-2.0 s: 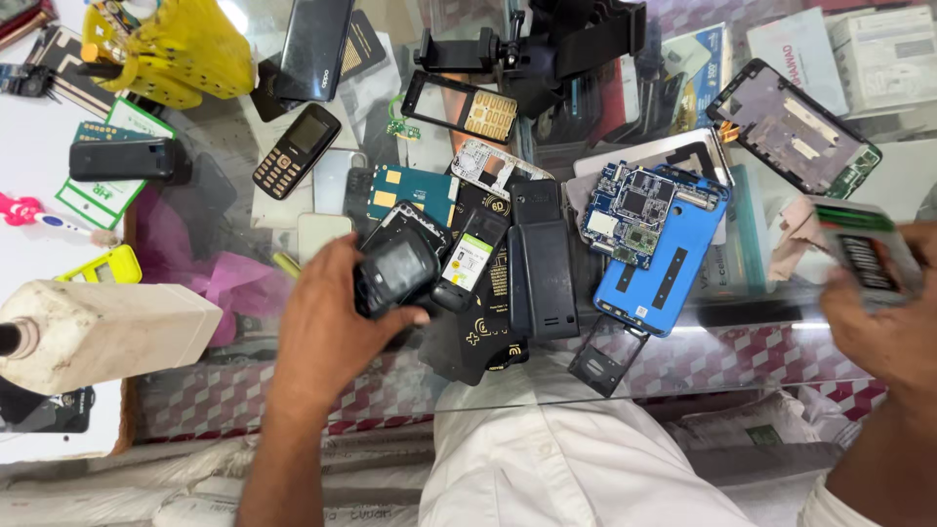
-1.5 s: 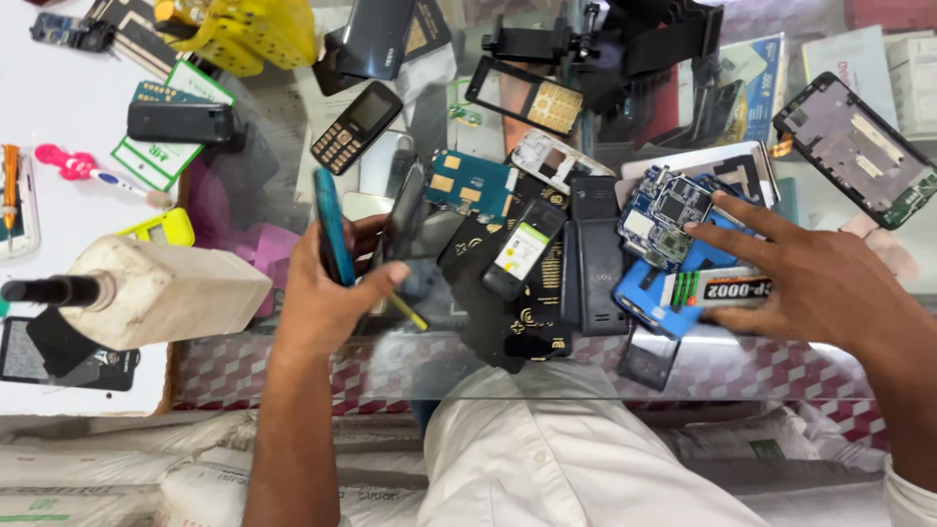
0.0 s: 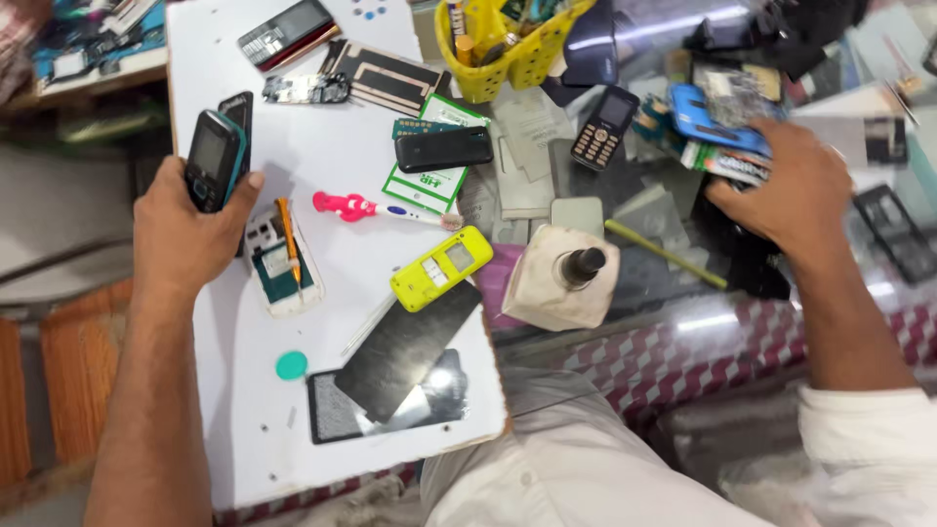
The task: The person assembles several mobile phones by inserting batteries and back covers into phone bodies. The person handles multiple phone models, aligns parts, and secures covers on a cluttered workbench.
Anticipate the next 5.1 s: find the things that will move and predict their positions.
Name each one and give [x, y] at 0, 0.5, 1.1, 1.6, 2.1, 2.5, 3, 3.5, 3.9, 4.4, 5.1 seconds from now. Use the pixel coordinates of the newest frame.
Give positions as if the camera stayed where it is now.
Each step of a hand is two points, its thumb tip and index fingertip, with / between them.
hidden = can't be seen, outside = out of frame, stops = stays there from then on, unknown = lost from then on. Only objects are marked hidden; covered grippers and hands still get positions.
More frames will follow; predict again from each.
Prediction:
black and teal keypad phone: [214, 161] [306, 162] [313, 163] [346, 179] [361, 172] [345, 169] [352, 181] [338, 169] [309, 155] [307, 159] [305, 164]
black smartphone frame: [236, 132] [311, 129] [309, 134] [338, 137] [367, 141] [359, 133] [379, 167] [349, 143] [343, 137] [318, 156] [284, 181]
CP-0002 glue tube: [728, 162] [657, 134] [682, 124] [614, 165] [526, 217] [435, 271] [368, 301] [431, 313] [415, 248] [395, 269] [623, 396]
blue phone back cover: [717, 120] [646, 88] hidden hidden [484, 274] [469, 217] [352, 268] [421, 270] [416, 188] [380, 168] [381, 180]
blue circuit board with chips: [736, 91] hidden hidden hidden [493, 209] [481, 142] [350, 228] [431, 218] [444, 157] stops
white plastic bottle with black nozzle: [562, 278] [562, 278] [562, 278] [562, 278] [562, 278] [562, 278] [562, 278] [562, 278] [562, 278] [562, 278] [581, 365]
left hand: [258, 178]/[211, 190] [319, 186]/[272, 165] [320, 188]/[277, 161] [340, 201]/[307, 145] [362, 196]/[333, 153] [353, 199]/[319, 153] [335, 191]/[339, 150] [330, 196]/[321, 137] [315, 186]/[300, 135] [344, 218]/[361, 162] [431, 318]/[476, 299]
right hand: [714, 184]/[764, 128] [673, 164]/[695, 101] [692, 155]/[716, 106] unknown

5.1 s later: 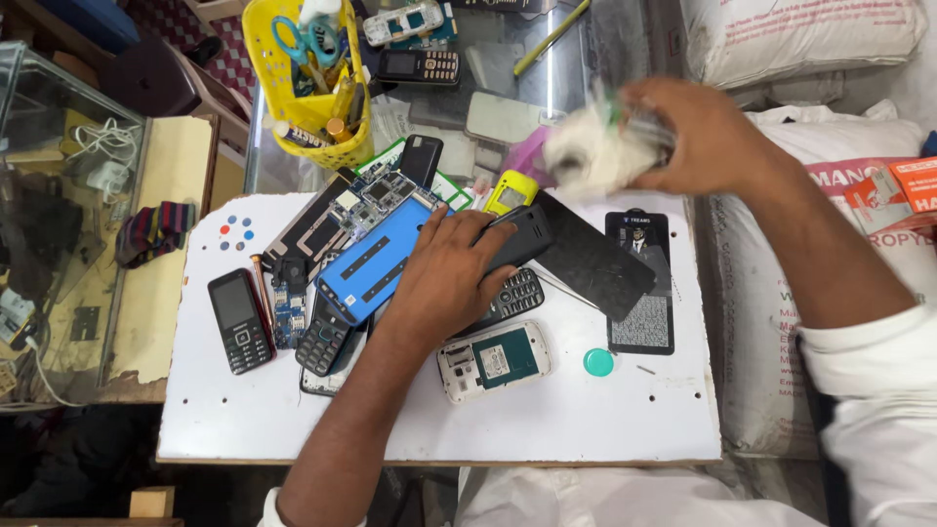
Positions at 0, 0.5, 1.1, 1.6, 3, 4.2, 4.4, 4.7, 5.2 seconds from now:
CP-0002 glue tube: [632, 124] [651, 40] [522, 148] [458, 84] [492, 70] [667, 172] [666, 200] [598, 259] [580, 276]
white plastic bottle with black nozzle: [597, 149] [603, 36] [592, 70] stops
black phone with gold keys: [417, 66] [417, 66] [417, 66] [417, 66] hidden hidden hidden hidden [547, 345]
narrow black back cover: [515, 239] [506, 242] [508, 242] [507, 245] [529, 241] [517, 241] [515, 230] [504, 229] [493, 234]
white keypad phone housing: [403, 23] [403, 23] [403, 23] [403, 23] hidden [606, 193] [606, 218] [518, 263] [506, 278]
left hand: [513, 275]/[509, 225] [508, 284]/[502, 230] [501, 281]/[495, 230] [512, 284]/[505, 229] [542, 279]/[543, 223] [541, 269]/[531, 198] [534, 266]/[512, 185] [515, 248]/[498, 191] [502, 248]/[487, 194]
right hand: [621, 184]/[617, 91] [586, 85]/[618, 11] [557, 168]/[545, 133] [497, 96]/[496, 78] [528, 112]/[503, 47] [659, 218]/[642, 192] [658, 245]/[637, 200] [616, 290]/[590, 231] [587, 324]/[575, 254]

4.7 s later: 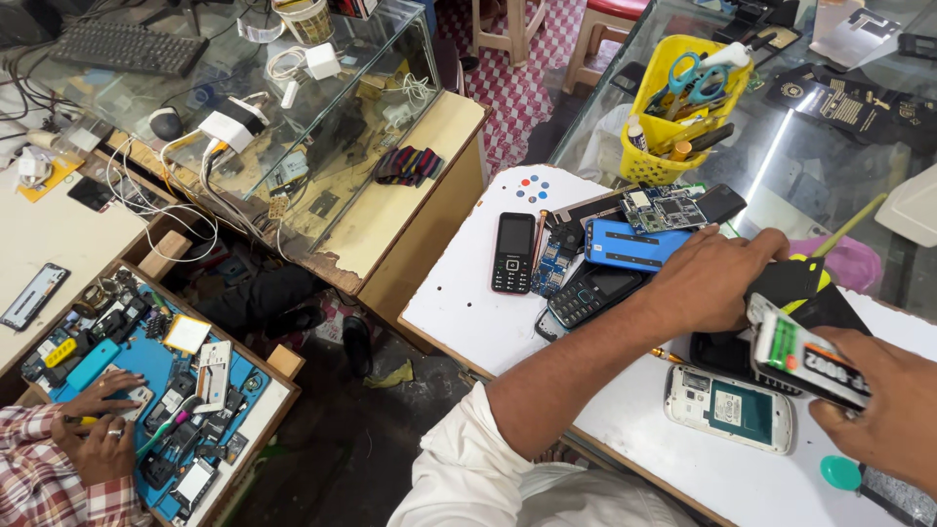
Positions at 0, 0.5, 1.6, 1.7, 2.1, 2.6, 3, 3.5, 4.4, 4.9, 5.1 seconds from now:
CP-0002 glue tube: [813, 363] [793, 367] [764, 323] [742, 348] [681, 431] [743, 395] [737, 392] [648, 348] [648, 356] stops
black phone with gold keys: hidden [736, 409] [710, 414] [710, 414] [710, 451] [741, 437] [685, 419] [642, 376] [653, 381] stops
orange screwdriver: [666, 356] [666, 356] [666, 356] [666, 356] [672, 344] [662, 324] [533, 265] [533, 296] [504, 314] [489, 324] [489, 324]
white smartphone body with teal battery bay: [729, 408] [729, 408] [729, 408] [729, 408] [729, 408] [706, 392] [699, 386] [725, 410] [732, 420] stops
narrow black back cover: [783, 283] [764, 282] [742, 261] [760, 259] [746, 273] stops
white keypad phone housing: [766, 319] [755, 324] [768, 297] [803, 328] stops
teal circuit board: hidden hidden [775, 340] [783, 344] [822, 363] stops
left hand: [756, 309]/[775, 255] [739, 305]/[755, 255] [706, 275]/[720, 241] [707, 277]/[714, 247] [645, 355]/[652, 339] [646, 337]/[654, 314] [525, 282]/[520, 263] [537, 299]/[527, 259] [600, 347]/[603, 297] [595, 333]/[590, 301] [591, 330]/[581, 294]
right hand: [817, 400]/[818, 335] [780, 413]/[794, 346] [757, 345]/[779, 312] [736, 373]/[754, 335] [717, 489]/[676, 392] [742, 447]/[728, 374] [750, 418]/[719, 371] [689, 377]/[635, 335] [683, 385]/[632, 326] [682, 379]/[634, 329] [679, 373]/[643, 332]

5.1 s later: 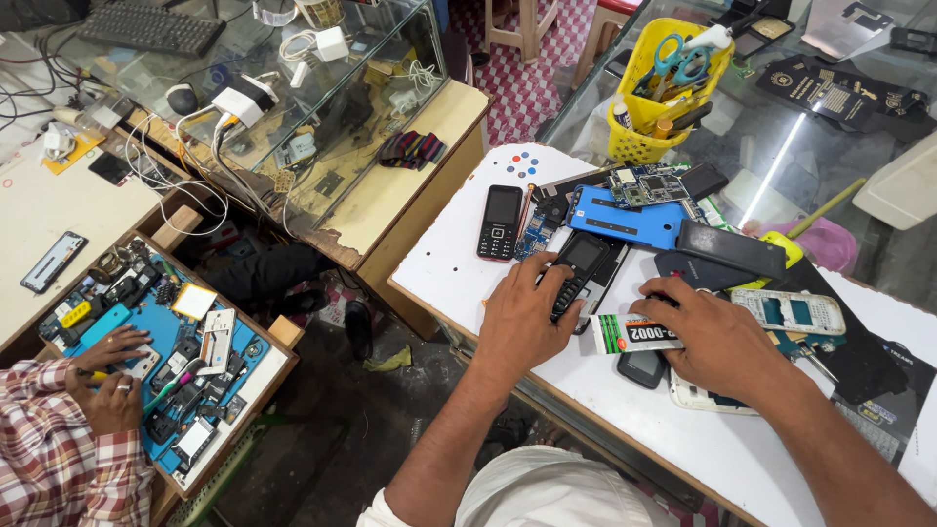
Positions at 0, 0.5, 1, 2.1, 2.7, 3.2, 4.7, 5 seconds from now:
CP-0002 glue tube: [638, 334] [642, 334] [640, 337] [634, 341] [629, 341] [630, 342] [638, 318] [651, 295]
left hand: [577, 306]/[566, 270] [575, 306]/[562, 271] [568, 305]/[553, 271] [565, 309]/[561, 257] stops
right hand: [665, 348]/[629, 309] [661, 351]/[627, 308] [634, 366]/[624, 308] [640, 366]/[618, 308] [653, 361]/[618, 308] [651, 361]/[616, 309] [646, 333]/[642, 305] [660, 312]/[662, 295]

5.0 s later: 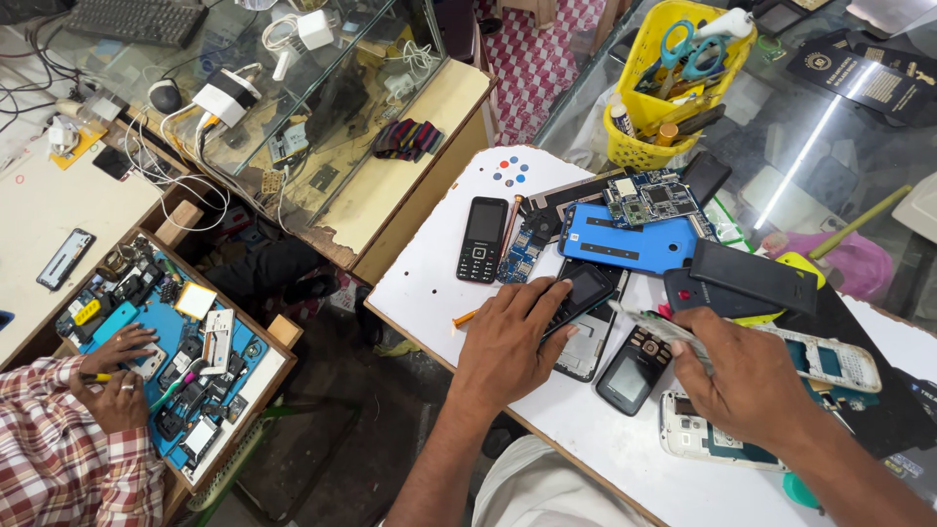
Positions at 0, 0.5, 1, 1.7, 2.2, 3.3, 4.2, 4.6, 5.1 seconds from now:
black and teal keypad phone: [575, 299] [539, 312] stops
CP-0002 glue tube: [662, 328] [675, 333] [733, 315] [722, 319] [727, 316] [712, 311] [714, 313] [716, 314] [723, 316]
left hand: [571, 331]/[564, 282] [629, 357]/[633, 310] [679, 311]/[676, 293] [709, 329]/[706, 314] [717, 330]/[701, 316] [701, 322]/[694, 306] [726, 343]/[723, 292] [720, 343]/[720, 298] [721, 340]/[716, 304]
right hand: [671, 348]/[675, 328] [682, 349]/[683, 334] [788, 327]/[807, 302] [780, 321]/[771, 297] [786, 307]/[779, 322] [755, 315]/[757, 294] [749, 316]/[756, 296] [753, 318]/[757, 301] [758, 320]/[762, 305]

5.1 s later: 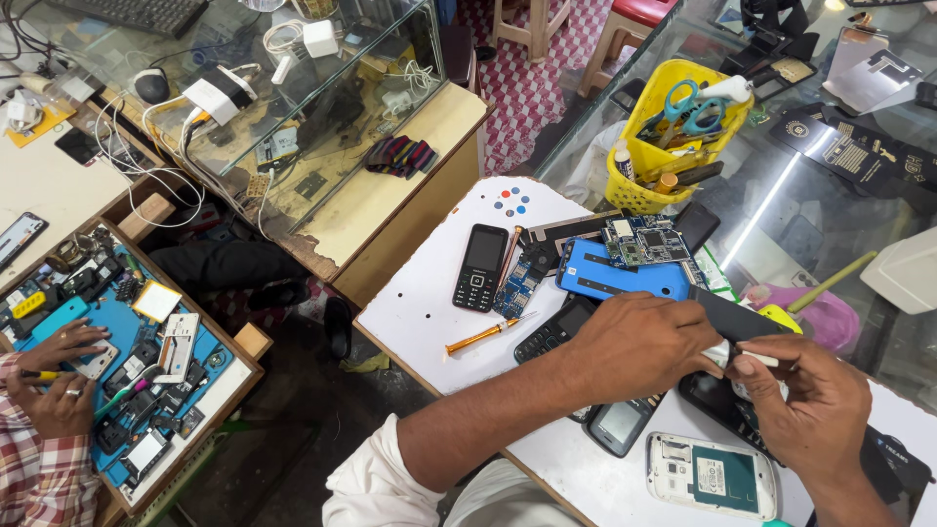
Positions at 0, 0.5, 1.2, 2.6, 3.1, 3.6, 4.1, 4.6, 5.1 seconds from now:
CP-0002 glue tube: [713, 353] [706, 351] [656, 360] [676, 403] [581, 388] [591, 329] stops
white smartphone body with teal battery bay: [712, 474] [712, 474] [712, 474] [712, 474] [712, 474] [688, 454] [708, 447] stops
white keypad phone housing: [738, 392] [738, 392] [738, 392] [738, 392] [738, 392] [738, 392] [772, 369] [781, 367] [801, 385]
teal circuit board: [776, 429] [776, 429] [776, 429] [776, 429] [776, 429] [776, 429] [777, 406] [813, 384] [835, 395]
left hand: [713, 376]/[710, 341] [701, 365]/[703, 340] [686, 370]/[677, 353] [700, 423]/[690, 396] [634, 404]/[637, 401] [627, 334]/[614, 308] [627, 338]/[617, 314] [621, 337]/[620, 309] [621, 333]/[614, 312]
right hand: [743, 359]/[746, 345] [736, 347]/[749, 337] [740, 353]/[733, 369] [710, 411]/[723, 412] [758, 450]/[771, 421] [662, 446]/[674, 417] [746, 445]/[760, 375] [782, 380]/[797, 362] [811, 374]/[828, 343]

